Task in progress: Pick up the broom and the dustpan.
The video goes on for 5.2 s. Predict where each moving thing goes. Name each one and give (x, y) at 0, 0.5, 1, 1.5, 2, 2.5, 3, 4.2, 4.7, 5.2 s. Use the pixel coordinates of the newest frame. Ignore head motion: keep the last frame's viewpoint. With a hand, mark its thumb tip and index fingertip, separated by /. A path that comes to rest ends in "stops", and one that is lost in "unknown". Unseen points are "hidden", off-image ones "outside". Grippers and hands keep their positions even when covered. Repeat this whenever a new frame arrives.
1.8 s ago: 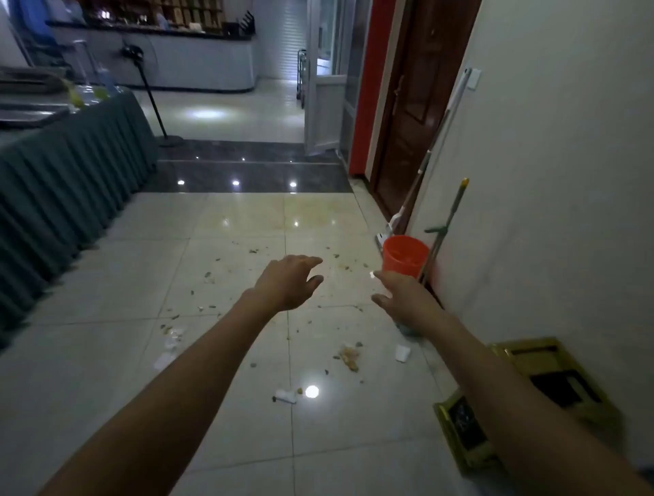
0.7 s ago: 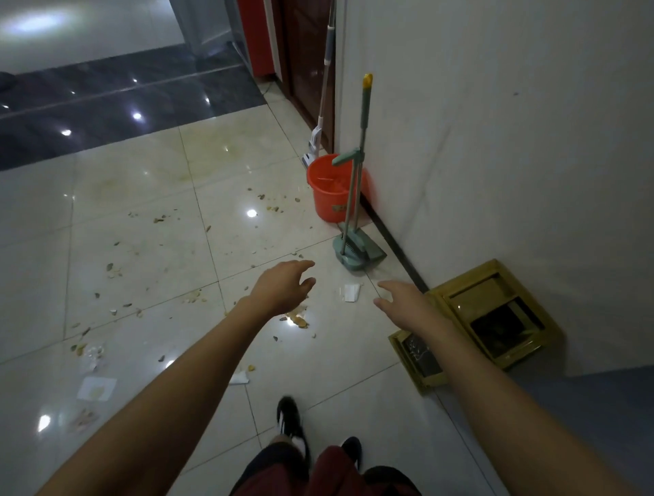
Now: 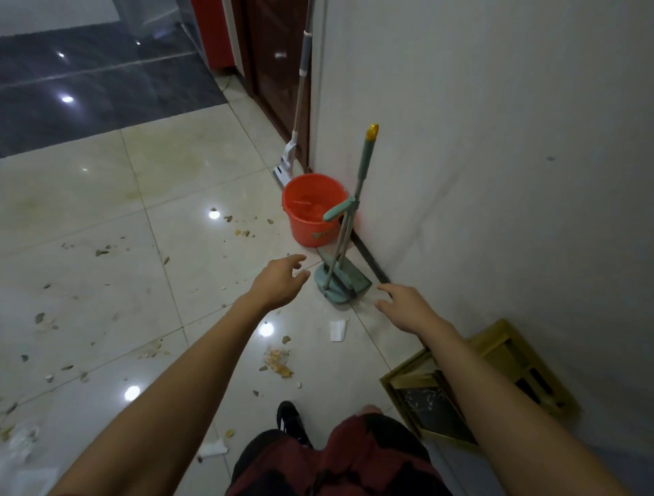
green broom with yellow-tipped handle: (348, 225) (348, 225) (347, 236) (342, 249) (343, 291) (340, 333) (356, 330) (359, 315) (374, 309) (381, 324)
green long-handled dustpan: (340, 279) (364, 230) (375, 215) (372, 221) (356, 244) (344, 266) (355, 270) (327, 276) (319, 287) (321, 306)
left hand: (309, 269)/(304, 256) (345, 205)/(342, 197) (359, 205)/(356, 207) (352, 229)/(349, 228) (348, 290)/(344, 282) (337, 356)/(335, 331) (354, 362)/(353, 336) (322, 329)/(325, 317) (304, 331)/(305, 316) (302, 345)/(302, 331)
right hand: (374, 303)/(379, 287) (392, 242)/(390, 240) (396, 229)/(395, 231) (397, 234)/(393, 234) (387, 272)/(389, 270) (358, 329)/(360, 325) (364, 360)/(356, 358) (379, 349)/(373, 348) (391, 337)/(390, 342) (413, 365)/(410, 359)

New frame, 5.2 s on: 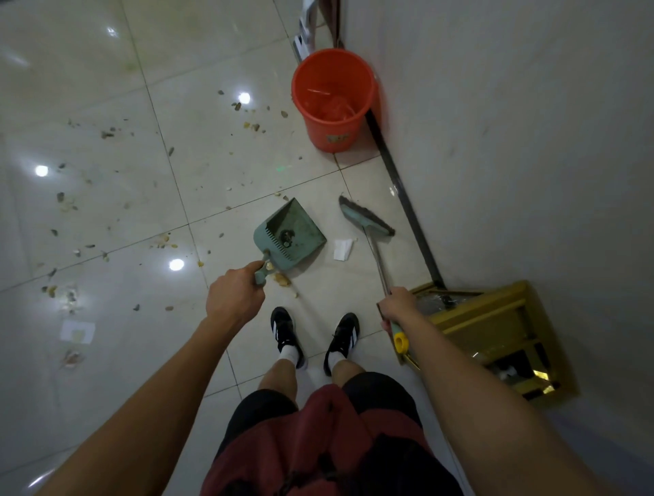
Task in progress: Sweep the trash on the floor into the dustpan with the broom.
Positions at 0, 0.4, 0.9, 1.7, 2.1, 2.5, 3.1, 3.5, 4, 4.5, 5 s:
green broom with yellow-tipped handle: (376, 258) (369, 271) (289, 302) (183, 343) (250, 386) (263, 420) (121, 373) (89, 346) (53, 339) (63, 385) (102, 489)
green long-handled dustpan: (289, 236) (281, 250) (193, 286) (76, 354) (116, 409) (121, 431) (22, 397) outside outside (5, 485) outside
folded white tissue: (343, 248) (343, 248) (343, 248) (147, 344) (179, 380) (179, 380) (114, 360) (70, 348) (16, 332) (178, 258) (178, 258)
clump of orange food scraps: (280, 278) (280, 278) (280, 278) (125, 340) (158, 369) (158, 369) (79, 340) (48, 317) outside (172, 246) (172, 246)
left hand: (258, 279)/(262, 263) (252, 294)/(255, 281) (161, 332)/(165, 320) (44, 395)/(53, 383) (75, 431)/(81, 426) (81, 457)/(85, 451) outside outside outside outside outside
right hand: (388, 317)/(389, 308) (373, 319)/(371, 320) (291, 350)/(299, 344) (201, 390)/(198, 387) (262, 447)/(264, 428) (261, 479)/(269, 463) (127, 408)/(116, 413) (90, 376)/(99, 371) (84, 361)/(74, 371) (109, 392)/(108, 395) (139, 460)/(138, 464)

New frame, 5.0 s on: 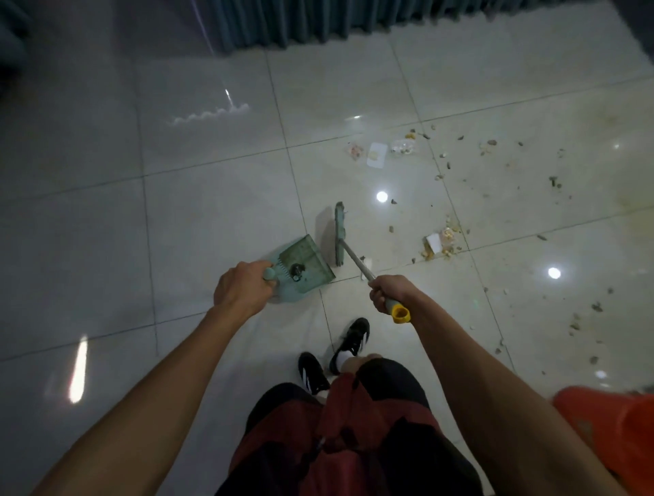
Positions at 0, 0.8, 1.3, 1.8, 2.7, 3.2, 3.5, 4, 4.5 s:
green broom with yellow-tipped handle: (356, 260) (382, 276) (383, 277) (452, 278) (526, 254) (404, 244) (355, 248) (395, 241) (505, 233)
green long-handled dustpan: (299, 269) (334, 299) (334, 302) (407, 290) (491, 273) (366, 277) (313, 274) (343, 255) (453, 231)
rolled white tissue: (366, 268) (366, 268) (366, 268) (371, 264) (441, 250) stops
left hand: (271, 281)/(271, 280) (309, 317)/(308, 319) (309, 312)/(309, 309) (384, 303)/(386, 304) (461, 272)/(460, 278) (341, 295)/(340, 297) (296, 289)/(295, 286) (323, 268)/(324, 265) (429, 237)/(430, 237)
right hand: (372, 289)/(372, 290) (420, 299)/(421, 302) (423, 301)/(420, 299) (500, 299)/(493, 297) (575, 286)/(564, 281) (455, 269)/(445, 264) (401, 266)/(397, 264) (438, 259)/(434, 259) (546, 261)/(538, 262)

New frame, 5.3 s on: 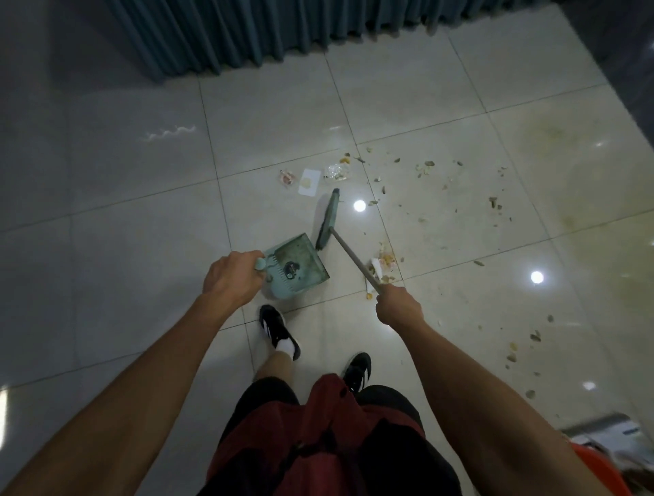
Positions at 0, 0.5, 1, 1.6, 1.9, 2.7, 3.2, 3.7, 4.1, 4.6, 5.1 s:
green broom with yellow-tipped handle: (353, 256) (270, 199) (253, 145) (261, 131) (280, 151) (347, 237) (338, 258) (341, 231) (308, 161) (309, 105) (340, 79)
green long-handled dustpan: (294, 268) (199, 203) (186, 146) (199, 113) (207, 118) (272, 195) (285, 220) (277, 198) (242, 138) (248, 78) (294, 52)
flat white paper square: (310, 182) (310, 182) (310, 182) (310, 182) (321, 186) (383, 242) stops
small red-stained wrapper: (286, 178) (286, 178) (286, 178) (286, 178) (318, 192) (373, 248) stops
left hand: (258, 271)/(260, 267) (172, 212)/(169, 213) (152, 151)/(149, 153) (165, 113)/(165, 115) (176, 113)/(175, 116) (242, 176)/(246, 178) (258, 197)/(261, 198) (249, 175)/(253, 179) (219, 119)/(217, 119) (226, 68)/(228, 68) (271, 38)/(269, 39)
right hand: (385, 300)/(384, 295) (299, 231)/(305, 231) (276, 173)/(281, 175) (279, 157)/(284, 157) (291, 181)/(298, 181) (341, 283)/(346, 280) (338, 306)/(342, 301) (334, 282)/(341, 278) (309, 202)/(317, 202) (315, 139)/(321, 141) (345, 104)/(346, 109)

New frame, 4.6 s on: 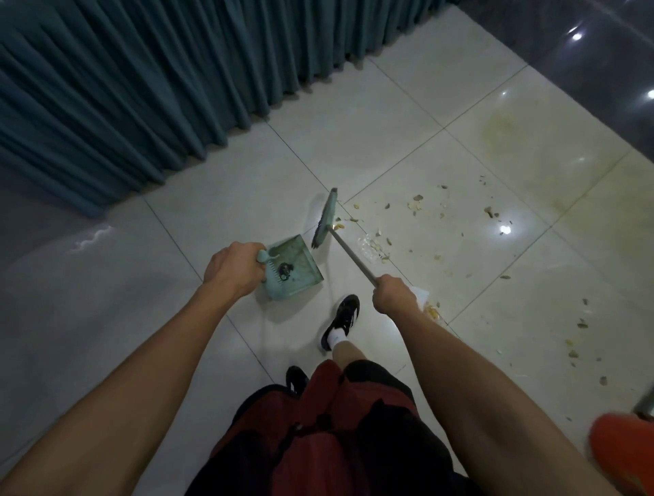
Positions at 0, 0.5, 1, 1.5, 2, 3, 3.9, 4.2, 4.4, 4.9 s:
green broom with yellow-tipped handle: (350, 253) (361, 203) (383, 223) (409, 274) (461, 334) (383, 187) (403, 238) (435, 290) (452, 314) (457, 281)
green long-handled dustpan: (289, 269) (318, 209) (331, 209) (348, 230) (405, 283) (339, 172) (362, 190) (382, 230) (401, 253) (418, 243)
crumpled clear plastic wrapper: (371, 246) (371, 246) (372, 240) (401, 277) (428, 313) (423, 307) (423, 307) (423, 307) (423, 307) hidden
left hand: (261, 269)/(262, 267) (288, 205)/(285, 208) (302, 200)/(302, 201) (324, 217)/(324, 218) (377, 257)/(379, 259) (311, 159)/(309, 160) (338, 177)/(339, 178) (360, 212)/(360, 212) (378, 232)/(378, 233) (391, 213)/(391, 214)
right hand: (380, 293)/(381, 287) (384, 232)/(381, 232) (403, 261)/(402, 258) (419, 323)/(420, 316) (461, 385)/(461, 383) (390, 223)/(389, 225) (405, 281)/(405, 278) (432, 339)/(430, 335) (449, 365)/(448, 361) (449, 332)/(448, 328)

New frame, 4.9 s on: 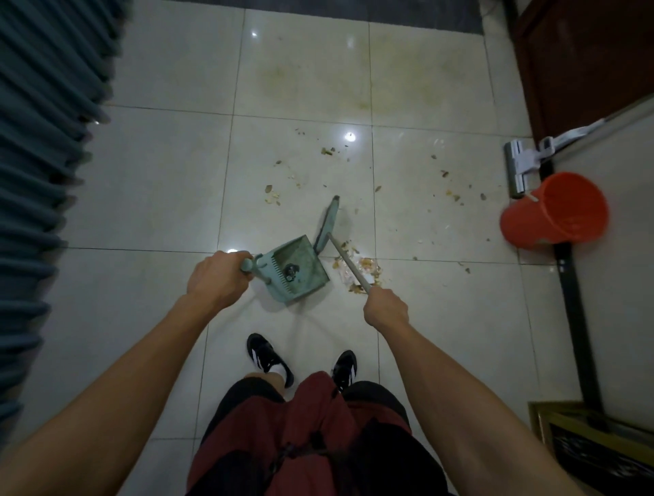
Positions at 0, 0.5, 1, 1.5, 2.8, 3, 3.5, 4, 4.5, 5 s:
green broom with yellow-tipped handle: (347, 261) (281, 215) (256, 151) (261, 143) (347, 246) (358, 253) (322, 203) (262, 140) (266, 85) (281, 58)
green long-handled dustpan: (293, 271) (204, 227) (208, 153) (207, 132) (281, 207) (298, 219) (260, 185) (191, 130) (214, 76) (231, 42)
left hand: (249, 270)/(250, 270) (162, 232)/(167, 234) (163, 156)/(159, 158) (164, 126)/(165, 127) (250, 188)/(253, 188) (266, 194)/(268, 194) (232, 166)/(234, 166) (166, 115)/(167, 118) (180, 57)/(181, 57) (194, 28)/(195, 29)
right hand: (376, 305)/(374, 300) (315, 256)/(314, 253) (285, 181)/(286, 181) (286, 168)/(286, 170) (354, 290)/(356, 287) (362, 293)/(364, 293) (328, 247)/(331, 247) (279, 176)/(283, 179) (287, 114)/(289, 117) (295, 84)/(298, 88)

